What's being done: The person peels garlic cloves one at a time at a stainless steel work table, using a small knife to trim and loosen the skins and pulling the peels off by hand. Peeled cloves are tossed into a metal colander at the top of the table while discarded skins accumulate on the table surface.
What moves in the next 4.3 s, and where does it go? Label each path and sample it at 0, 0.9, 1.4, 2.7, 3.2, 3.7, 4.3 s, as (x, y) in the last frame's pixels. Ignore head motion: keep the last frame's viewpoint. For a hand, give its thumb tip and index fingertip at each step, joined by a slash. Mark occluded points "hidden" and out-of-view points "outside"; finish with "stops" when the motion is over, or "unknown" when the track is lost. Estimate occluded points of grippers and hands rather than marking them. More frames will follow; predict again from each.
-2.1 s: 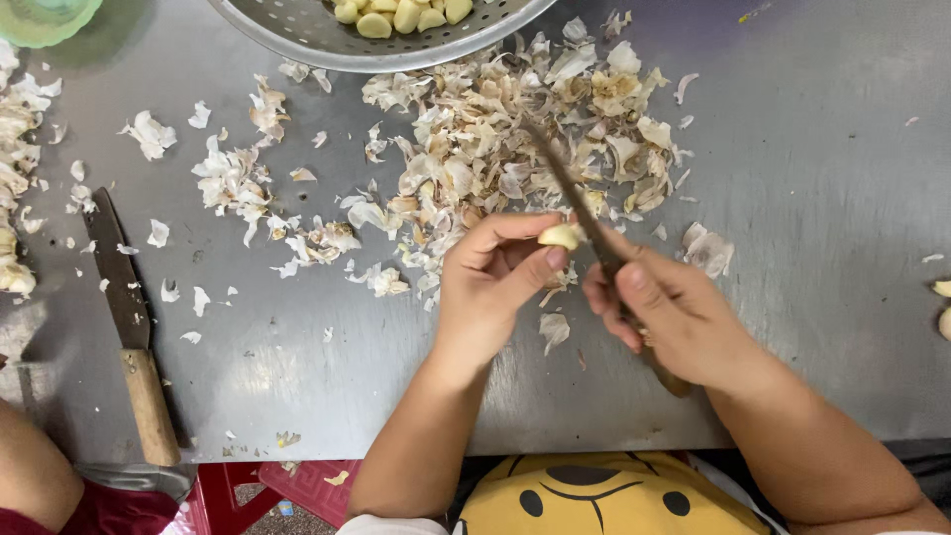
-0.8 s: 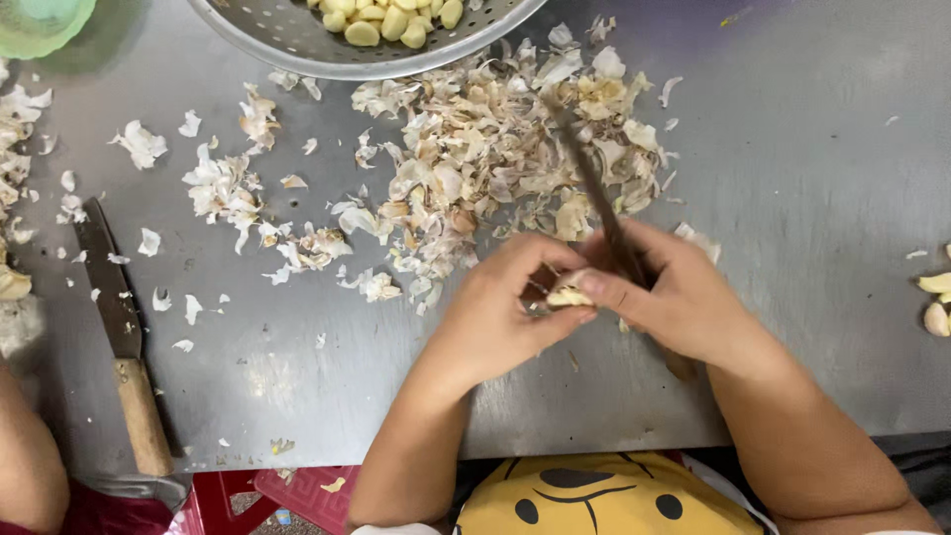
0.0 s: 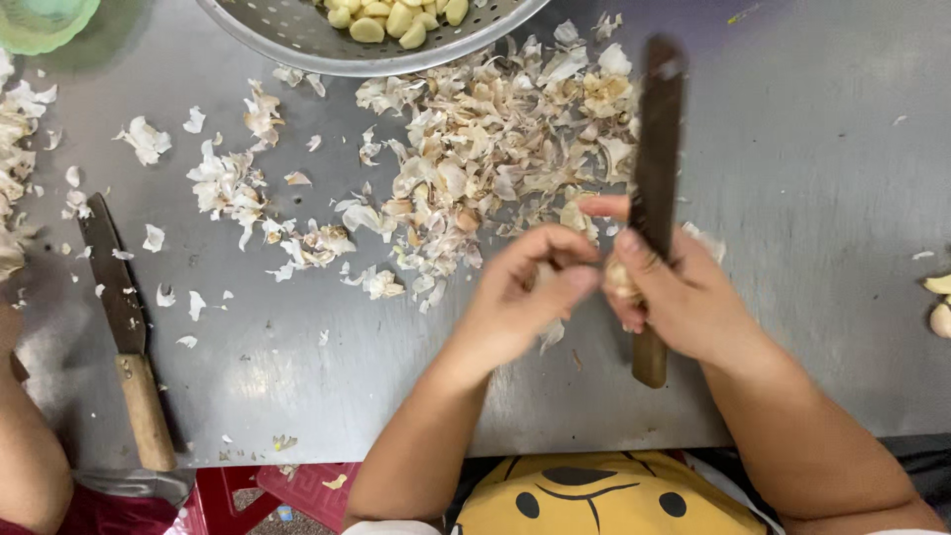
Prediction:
dark-bladed knife with wrapped wooden handle: (652, 220) (585, 273) (590, 269) (629, 254) (626, 242) (670, 199) (665, 178)
cluster of unpeeled garlic cloves: (541, 276) (512, 273) (499, 270) (526, 281) (514, 291) hidden hidden
garlic clove: (620, 278) (571, 239) (547, 250) (580, 257) (540, 237) hidden hidden
left hand: (602, 285)/(607, 251) (558, 266)/(558, 229) (555, 258)/(542, 238) (576, 269)/(572, 241) (522, 245)/(533, 220) (536, 232)/(548, 209) (507, 224)/(506, 204)
right hand: (626, 241)/(589, 213) (595, 304)/(587, 224) (602, 295)/(578, 226) (660, 256)/(614, 257) (641, 242)/(595, 229) (688, 208)/(661, 150) (672, 184)/(653, 149)

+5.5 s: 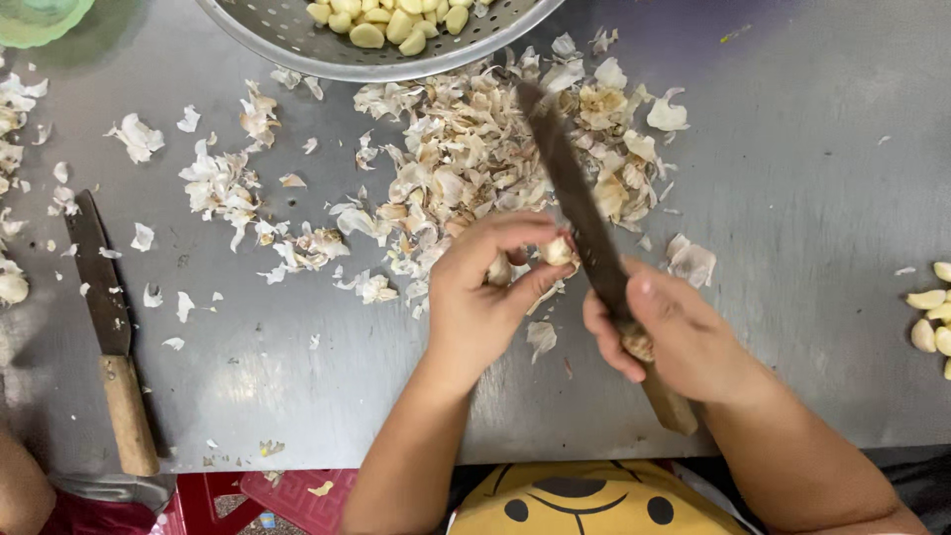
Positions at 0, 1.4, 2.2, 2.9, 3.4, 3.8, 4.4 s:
dark-bladed knife with wrapped wooden handle: (603, 267) (567, 277) (600, 287) (587, 289) (586, 269) (581, 277) (601, 266)
plump garlic clove: (557, 251) (545, 270) (529, 246) (542, 253) stops
left hand: (566, 265)/(550, 229) (558, 296)/(545, 226) (540, 270)/(534, 225) (540, 272)/(525, 243) (550, 283)/(532, 256) (554, 283)/(536, 258) (540, 277)/(534, 244)
right hand: (640, 275)/(573, 274) (593, 317)/(572, 249) (616, 301)/(593, 221) (598, 307)/(565, 244) (629, 288)/(595, 337) (613, 303)/(571, 251) (628, 295)/(586, 232)

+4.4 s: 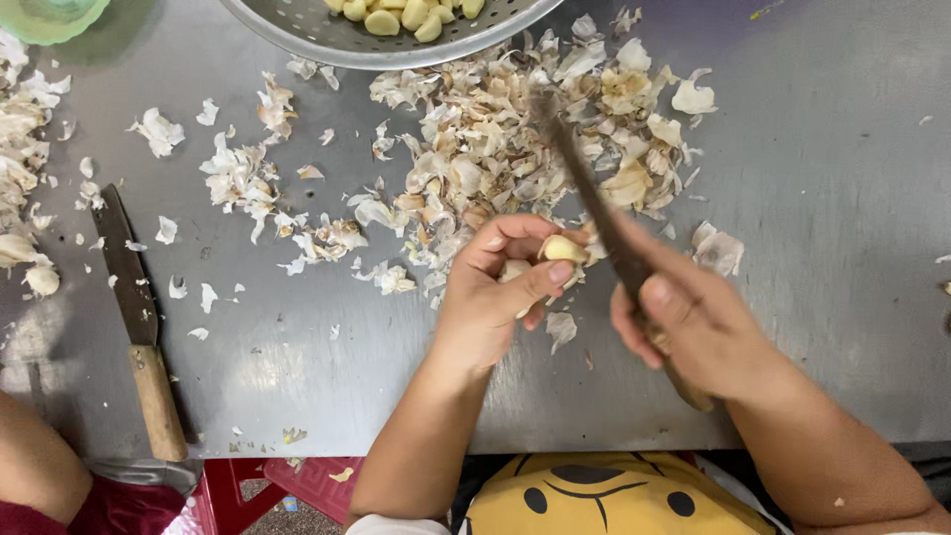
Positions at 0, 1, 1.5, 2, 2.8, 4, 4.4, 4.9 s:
dark-bladed knife with wrapped wooden handle: (621, 256) (685, 248) (587, 274) (649, 267) (591, 275) (610, 266) (601, 266) (597, 272)
cluster of unpeeled garlic cloves: (516, 276) (515, 293) (520, 301) (518, 301) (515, 274) stops
left hand: (559, 267)/(553, 234) (545, 261)/(549, 204) (541, 251)/(550, 246) (536, 251)/(566, 212) (568, 271)/(566, 242) (572, 281)/(566, 245) (568, 275)/(561, 245) (554, 252)/(556, 226)
right hand: (650, 285)/(605, 221) (656, 254)/(658, 168) (619, 302)/(585, 236) (650, 289)/(620, 215) (624, 305)/(593, 235) (628, 286)/(590, 236) (624, 297)/(591, 241) (620, 303)/(592, 232)

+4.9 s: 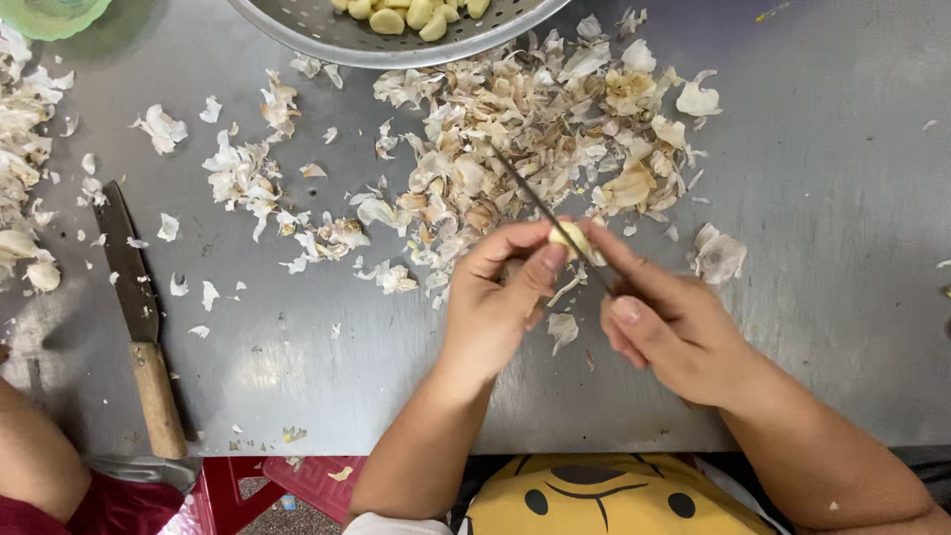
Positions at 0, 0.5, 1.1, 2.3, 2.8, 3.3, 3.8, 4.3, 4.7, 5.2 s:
dark-bladed knife with wrapped wooden handle: (599, 273) (635, 240) (612, 269) (655, 214) (637, 216) (673, 194) (645, 216) (633, 263) (593, 276) (661, 213)
cluster of unpeeled garlic cloves: (513, 273) (524, 304) (508, 272) (443, 132) (559, 226) (589, 273) (561, 289) (525, 274) (517, 271) (521, 296)
plump garlic clove: (568, 238) (566, 247) (563, 245) (453, 30) hidden hidden hidden hidden hidden hidden
curved garlic clove: hidden hidden hidden hidden hidden hidden (619, 287) (573, 242) (571, 244) (557, 252)
left hand: (556, 252)/(559, 226) (551, 261)/(570, 222) (553, 263)/(563, 218) (434, 62)/(413, 12) (570, 254)/(559, 185) (592, 291)/(589, 257) (599, 297)/(610, 248) (561, 258)/(564, 221) (546, 250)/(548, 239) (537, 250)/(565, 223)
right hand: (622, 304)/(594, 232) (665, 270)/(625, 215) (642, 295)/(594, 238) (686, 202)/(649, 260) (641, 236)/(645, 157) (624, 255)/(610, 259) (634, 273)/(604, 215) (641, 289)/(608, 207) (610, 305)/(587, 226) (678, 243)/(653, 185)

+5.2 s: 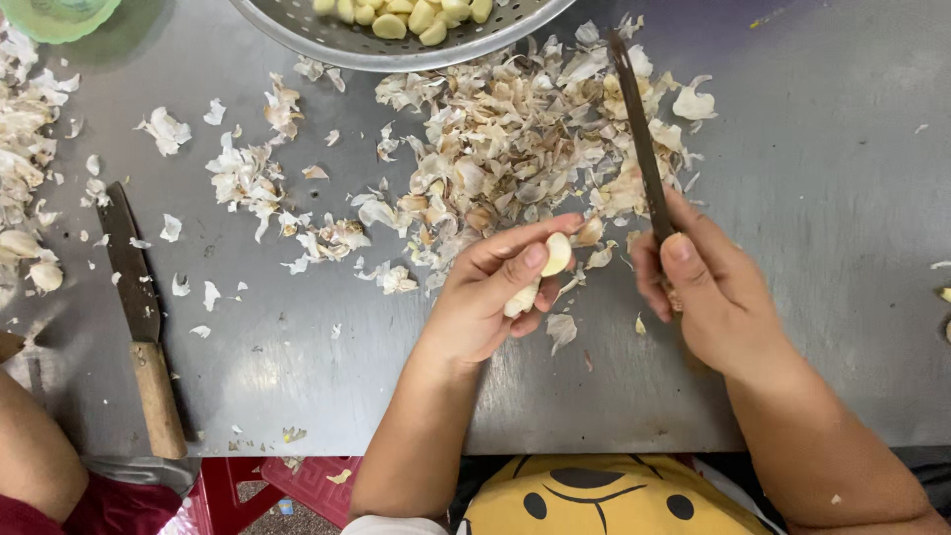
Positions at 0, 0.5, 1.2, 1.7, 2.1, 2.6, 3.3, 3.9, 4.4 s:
dark-bladed knife with wrapped wooden handle: (658, 215) (595, 268) (608, 280) (606, 267) (630, 241) (588, 279) (640, 233) (593, 267) (601, 276)
cluster of unpeeled garlic cloves: (520, 297) (512, 263) stops
left hand: (536, 252)/(564, 225) (563, 270)/(554, 234) (563, 282)/(551, 253) (559, 284)/(558, 248) (547, 255)/(558, 220) (557, 264)/(558, 228) (556, 265)/(561, 227) (564, 263)/(565, 236) (560, 268)/(553, 250)
right hand: (676, 245)/(651, 188) (618, 299)/(583, 235) (635, 303)/(592, 248) (642, 286)/(614, 329) (655, 251)/(611, 280) (599, 305)/(587, 226) (646, 261)/(607, 215) (607, 301)/(587, 234) (606, 297)/(577, 238)

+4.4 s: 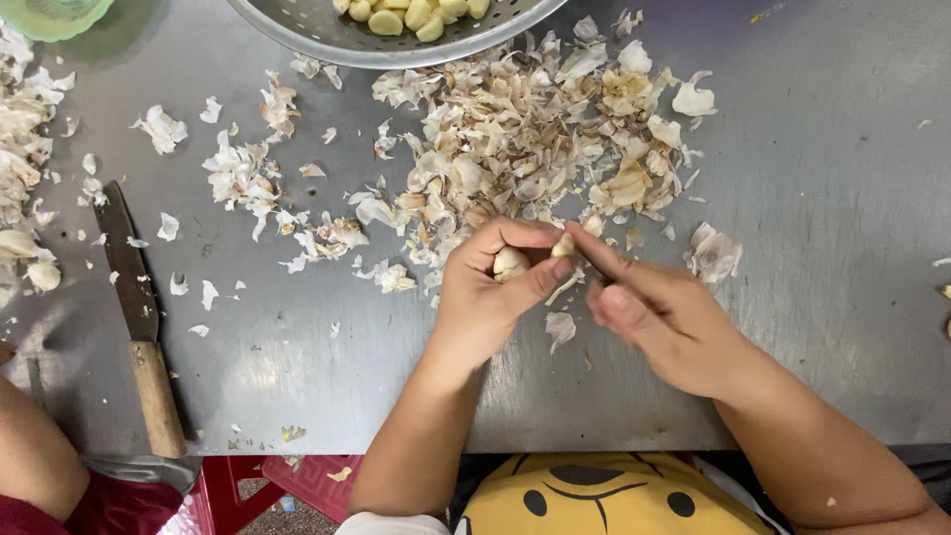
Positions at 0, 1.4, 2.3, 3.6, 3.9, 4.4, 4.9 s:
dark-bladed knife with wrapped wooden handle: (600, 273) (614, 256) (618, 253) (594, 267) (616, 247) (609, 266) (607, 258)
left hand: (560, 266)/(552, 248) (542, 259)/(548, 229) (549, 255)/(560, 229) (559, 259)/(552, 222) (551, 262)/(548, 233) stops
right hand: (606, 295)/(577, 235) (637, 282)/(603, 217) (658, 277)/(620, 317) (616, 297)/(585, 225) (642, 271)/(584, 236) (635, 292)/(580, 235) (641, 292)/(585, 241)

